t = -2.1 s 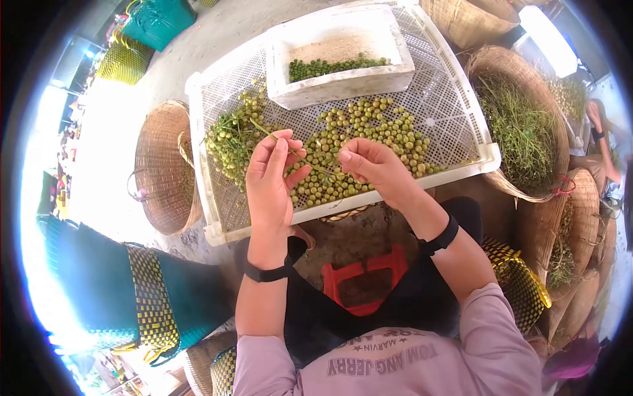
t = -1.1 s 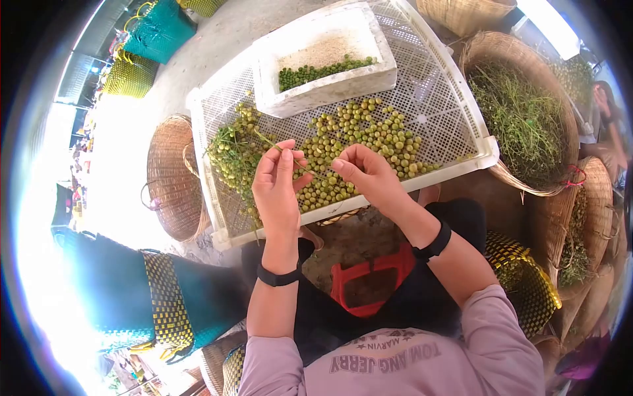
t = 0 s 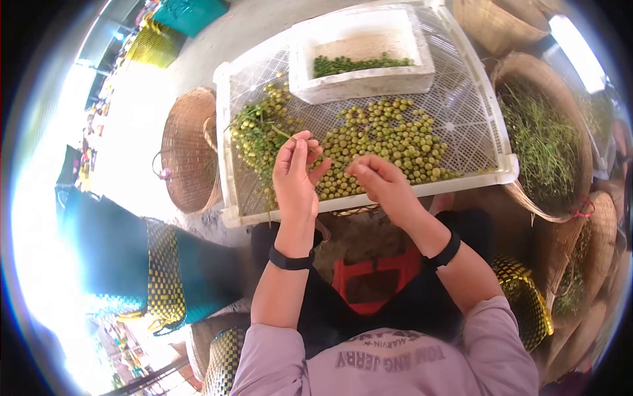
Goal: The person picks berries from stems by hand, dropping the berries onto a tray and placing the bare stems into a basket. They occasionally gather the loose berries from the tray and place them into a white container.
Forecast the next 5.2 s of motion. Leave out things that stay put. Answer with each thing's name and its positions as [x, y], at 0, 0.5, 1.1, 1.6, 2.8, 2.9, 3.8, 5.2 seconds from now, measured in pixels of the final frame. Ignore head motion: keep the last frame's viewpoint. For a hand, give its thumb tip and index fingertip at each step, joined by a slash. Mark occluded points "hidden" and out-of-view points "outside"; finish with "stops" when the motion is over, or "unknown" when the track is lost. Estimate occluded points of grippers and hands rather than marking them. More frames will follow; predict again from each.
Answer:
thin bare green stem: [293, 139] [307, 184] [272, 183] [276, 222] [291, 138] [302, 141] hidden hidden
sprig with small green berries: hidden hidden hidden hidden [324, 182] [342, 186] [347, 194] [340, 185]
left hand: [299, 142]/[306, 135] [308, 190]/[309, 183] [280, 192]/[284, 194] [280, 233]/[282, 239] [312, 144]/[319, 148] [324, 152]/[333, 158] [332, 161]/[341, 185] [318, 137]/[322, 162]
right hand: [358, 169]/[352, 175] [340, 181]/[335, 193] [312, 170]/[310, 180] [271, 133]/[283, 137] [344, 187]/[348, 182] [371, 173]/[377, 171] [381, 158]/[371, 163] [352, 159]/[346, 177]

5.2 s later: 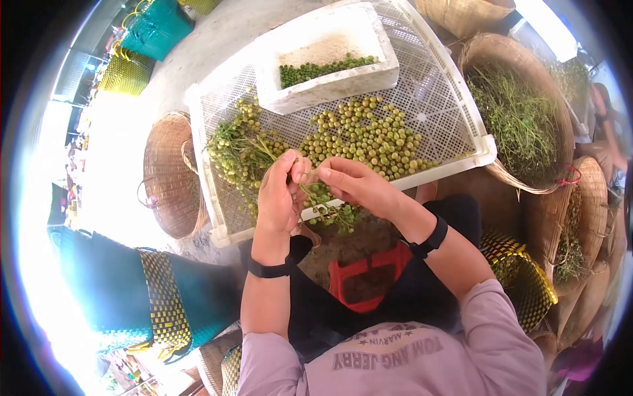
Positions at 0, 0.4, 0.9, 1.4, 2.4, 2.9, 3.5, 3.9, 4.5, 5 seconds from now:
sprig with small green berries: [316, 193] [295, 160] [288, 162] [285, 169] [283, 169] [278, 161] [268, 157] [268, 157] [265, 152] [251, 163]
left hand: [288, 150]/[296, 173] [291, 149]/[299, 165] [274, 143]/[282, 157] [275, 146]/[278, 160] [273, 142]/[282, 152] [269, 139]/[273, 157] [258, 142]/[261, 158] [256, 142]/[259, 158] [257, 143]/[261, 159] [237, 149]/[251, 160]
right hand: [324, 166]/[321, 185] [307, 132]/[311, 146] [306, 127]/[299, 154] [301, 131]/[301, 149] [298, 131]/[296, 149] [315, 95]/[313, 102] [314, 96]/[316, 84] [311, 85]/[307, 88] [347, 53]/[347, 56] [327, 82]/[336, 83]

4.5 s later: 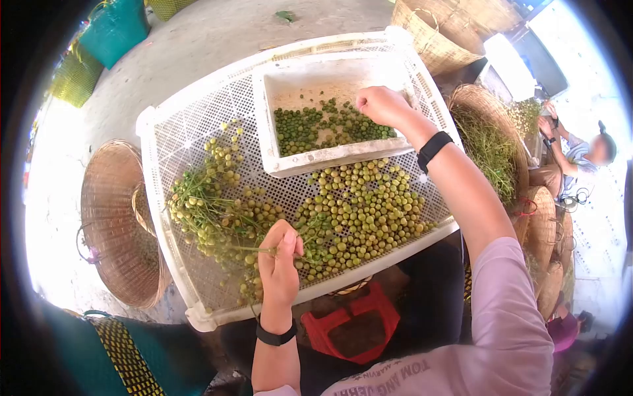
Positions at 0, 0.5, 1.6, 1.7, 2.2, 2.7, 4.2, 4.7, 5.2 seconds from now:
white foam box: [334, 112] [337, 113] [355, 201] stops
sprig with small green berries: [302, 243] [291, 263] [294, 283] [303, 289] [317, 304] [340, 314] [370, 318] [367, 314] [301, 309]
left hand: [289, 230]/[295, 250] [267, 243]/[283, 255] [262, 237]/[272, 272] [271, 241]/[280, 277] [294, 260]/[295, 299] [349, 257]/[354, 291] [385, 264]/[391, 274] [369, 252]/[381, 272] [285, 242]/[300, 269]
right hand: [366, 105]/[364, 107] [348, 140]/[353, 140] [412, 216]/[412, 213] [406, 212]/[404, 209] [390, 217]/[387, 216] [392, 214]/[390, 209] [396, 276]/[393, 265] [487, 154]/[481, 157] [409, 190]/[402, 185]

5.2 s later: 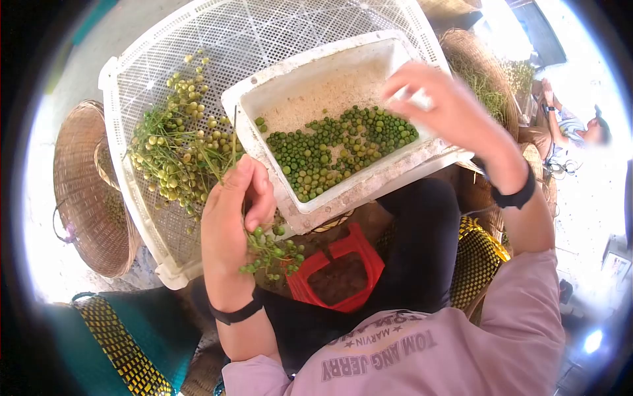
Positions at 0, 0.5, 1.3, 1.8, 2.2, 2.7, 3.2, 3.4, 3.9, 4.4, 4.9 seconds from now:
sprig with small green berries: [265, 247] [254, 234] [261, 238] [258, 233] [277, 244] [253, 233] [249, 224] [250, 228] [253, 224] [255, 228] [312, 261]
left hand: [242, 158]/[263, 193] [253, 158]/[278, 175] [262, 163]/[279, 174] [253, 162]/[271, 179] [261, 152]/[282, 175] [241, 155]/[259, 167] [240, 156]/[260, 177] [241, 155]/[262, 177] [242, 156]/[262, 177] [247, 158]/[266, 176] [327, 173]/[328, 197]
right hand: [400, 100]/[391, 96] [319, 155]/[311, 151] [311, 156]/[312, 150] [295, 166]/[296, 157] [273, 165]/[283, 155] [490, 74]/[503, 76] [316, 138]/[306, 132] [314, 138]/[306, 133] [320, 130]/[321, 125] [317, 128]/[321, 127] [350, 184]/[356, 177]

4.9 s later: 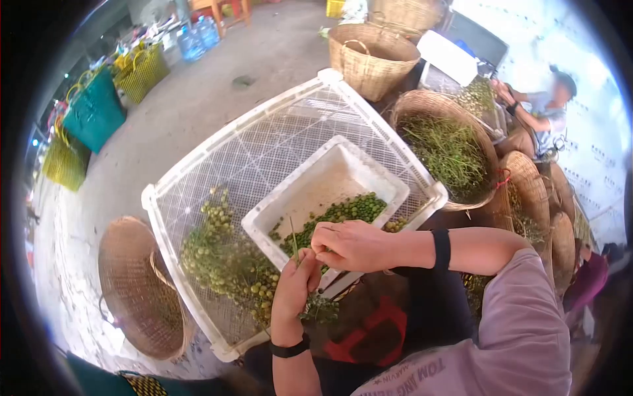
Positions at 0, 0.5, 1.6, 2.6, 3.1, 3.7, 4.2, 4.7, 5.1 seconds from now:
white foam box: [326, 210] [326, 210] [294, 146] [299, 171] stops
sprig with small green berries: [316, 305] [305, 309] [297, 272] [281, 255] [294, 235] [295, 244] [295, 255] stops
left hand: [313, 251]/[318, 266] [282, 257]/[294, 266] [251, 240]/[268, 250] [230, 240]/[252, 247] [267, 227]/[272, 223] [273, 227]/[287, 230] [266, 229]/[282, 233] [267, 228]/[282, 233] [265, 232]/[276, 233]
right hand: [322, 253]/[327, 249] [449, 150]/[455, 144] [347, 139]/[356, 126] [304, 232]/[306, 239] [306, 222]/[302, 228] [304, 233]/[303, 240] [314, 214]/[306, 219] [313, 222]/[312, 230] [310, 242]/[308, 249]

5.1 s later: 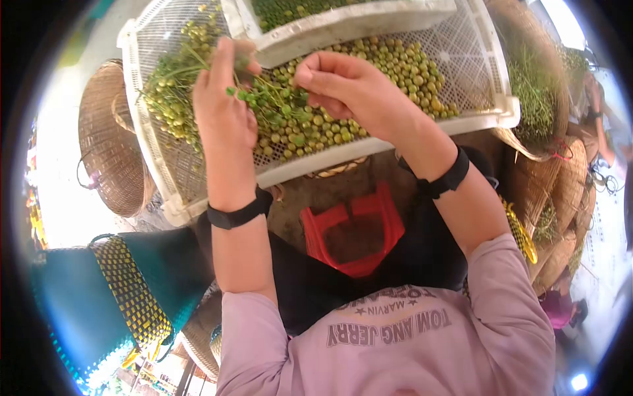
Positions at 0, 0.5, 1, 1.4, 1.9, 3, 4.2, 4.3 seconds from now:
white foam box: [336, 20] [336, 20] [336, 20] outside outside stops
sprig with small green berries: [265, 94] [265, 96] [232, 94] [194, 155] [277, 135] [579, 173] [273, 235] [269, 240]
left hand: [223, 45]/[248, 50] [212, 48]/[238, 45] [183, 54]/[214, 56] [131, 113]/[165, 99] [147, 152]/[198, 98] [578, 166]/[575, 145] [240, 228]/[266, 206] [223, 226]/[249, 204]
right hand: [302, 73]/[296, 86] [290, 88]/[286, 87] [288, 74]/[285, 66] outside [349, 235]/[364, 209] [597, 147]/[600, 142] [324, 149]/[322, 138] [311, 133]/[305, 127]

